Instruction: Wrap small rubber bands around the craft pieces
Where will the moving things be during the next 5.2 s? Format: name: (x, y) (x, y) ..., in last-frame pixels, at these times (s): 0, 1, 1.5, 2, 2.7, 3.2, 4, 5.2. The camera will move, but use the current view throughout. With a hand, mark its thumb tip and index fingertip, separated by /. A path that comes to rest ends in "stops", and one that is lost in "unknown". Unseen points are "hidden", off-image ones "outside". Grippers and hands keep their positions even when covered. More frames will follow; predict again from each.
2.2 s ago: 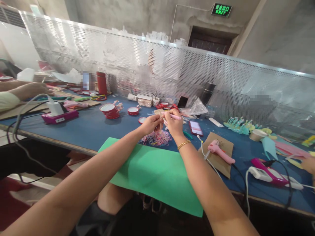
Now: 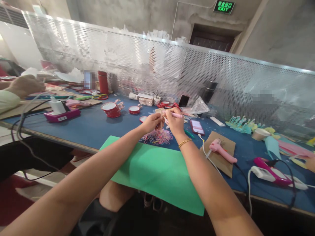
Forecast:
pink pen-shaped tool: (177, 115) (177, 115) (178, 114) (178, 116) (178, 115) (177, 115) (173, 115) (182, 112)
right hand: (168, 110)/(168, 114) (167, 110)/(167, 114) (168, 109)/(168, 113) (168, 110)/(167, 114) (168, 109)/(168, 113) (168, 109)/(168, 114) (163, 114)/(166, 111) (175, 106)/(171, 108)

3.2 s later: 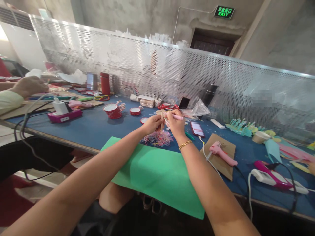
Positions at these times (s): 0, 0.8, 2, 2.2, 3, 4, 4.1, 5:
right hand: (169, 111)/(169, 115) (164, 116)/(167, 113) (176, 109)/(172, 110) (174, 112)/(175, 113) (171, 112)/(172, 115) stops

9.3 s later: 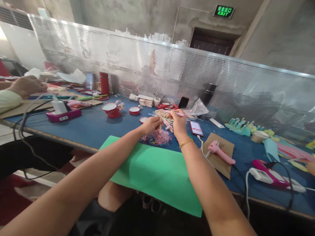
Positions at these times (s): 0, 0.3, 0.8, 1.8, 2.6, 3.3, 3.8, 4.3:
pink pen-shaped tool: (180, 114) (180, 114) (178, 115) (178, 115) (178, 115) (179, 114) (174, 117) hidden
wooden stick craft piece: (161, 125) (161, 125) (161, 125) (161, 125) (160, 125) (160, 124) (161, 123) (164, 116)
left hand: (166, 121)/(162, 126) (166, 121)/(162, 126) (166, 121)/(162, 126) (166, 120)/(162, 126) (166, 120)/(162, 126) (166, 119)/(162, 125) (165, 119)/(161, 125) (155, 108)/(155, 117)
right hand: (170, 111)/(171, 113) (171, 112)/(171, 113) (170, 112)/(170, 114) (170, 112)/(170, 114) (169, 113)/(170, 114) (171, 111)/(172, 114) (163, 116)/(167, 113) unknown

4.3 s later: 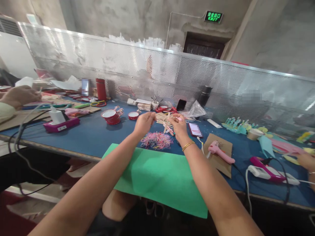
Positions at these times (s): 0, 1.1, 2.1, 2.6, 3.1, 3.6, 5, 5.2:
wooden stick craft piece: (165, 120) (163, 126) (159, 124) (160, 127) stops
left hand: (156, 113)/(156, 121) (165, 128)/(165, 130) (162, 123)/(159, 125) (164, 126)/(159, 127) (164, 128)/(159, 130) stops

